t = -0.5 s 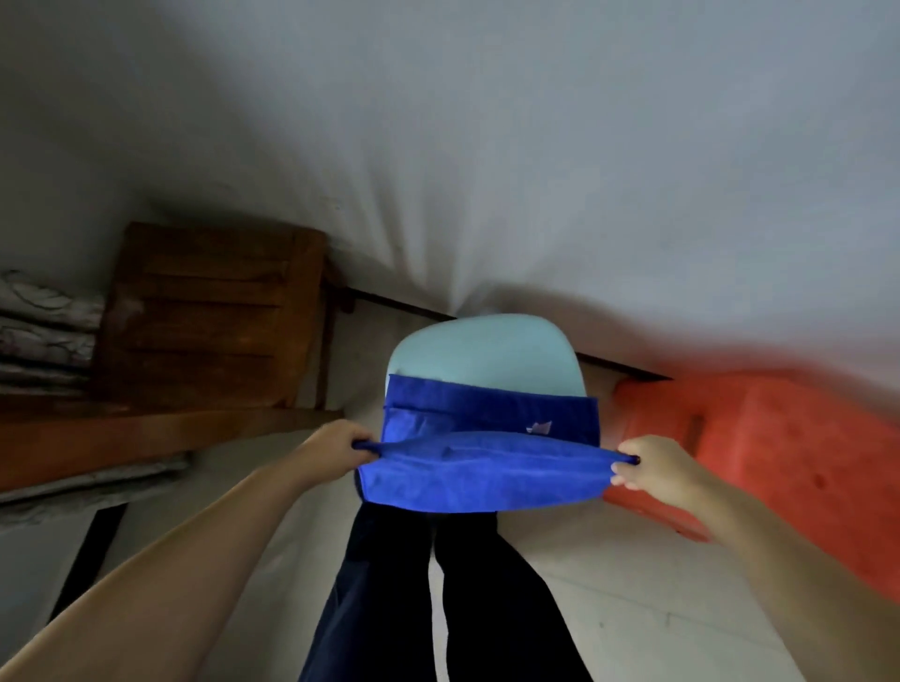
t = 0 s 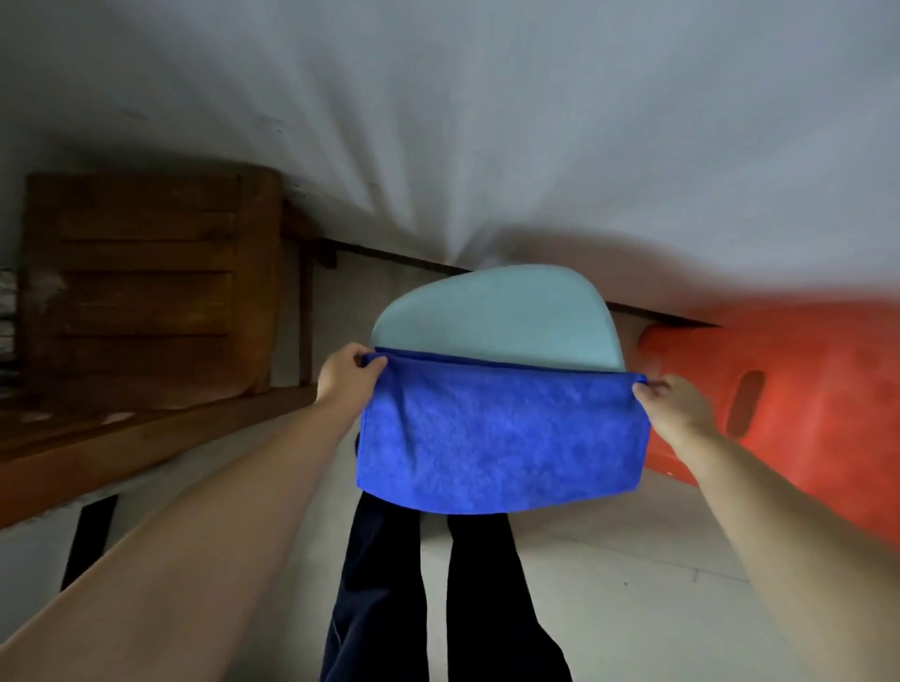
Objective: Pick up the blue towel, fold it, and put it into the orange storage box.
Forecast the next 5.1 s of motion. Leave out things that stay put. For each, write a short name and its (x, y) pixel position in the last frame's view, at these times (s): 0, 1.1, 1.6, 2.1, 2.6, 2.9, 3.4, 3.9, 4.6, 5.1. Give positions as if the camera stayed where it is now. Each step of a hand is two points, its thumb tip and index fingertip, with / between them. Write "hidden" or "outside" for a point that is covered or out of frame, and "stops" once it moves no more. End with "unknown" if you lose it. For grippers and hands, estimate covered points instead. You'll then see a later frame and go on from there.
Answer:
blue towel: (503, 433) (507, 383) (431, 361) (423, 365) (435, 383) (486, 332) outside hidden hidden hidden
left hand: (383, 357)/(377, 361) (370, 377)/(367, 390) (346, 326)/(380, 346) (377, 334)/(382, 350) (394, 357)/(394, 352) (416, 304)/(423, 285) outside unknown
right hand: (637, 384)/(638, 400) (639, 392)/(646, 408) (457, 348)/(470, 348) (457, 351)/(457, 342) (475, 362)/(473, 359) (566, 316)/(558, 293) outside unknown

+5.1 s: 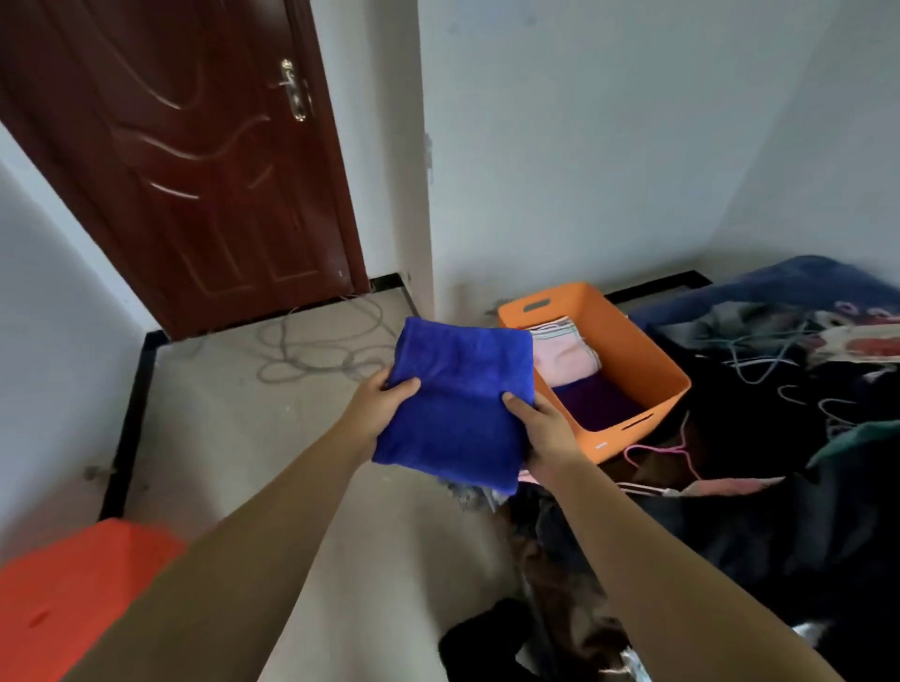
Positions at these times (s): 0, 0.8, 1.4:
blue towel: (458, 402) (605, 362) (595, 417)
left hand: (421, 376)/(424, 367) (594, 337)/(597, 338) (583, 393)/(582, 393)
right hand: (499, 393)/(494, 387) (634, 368)/(636, 373) (596, 437)/(621, 446)

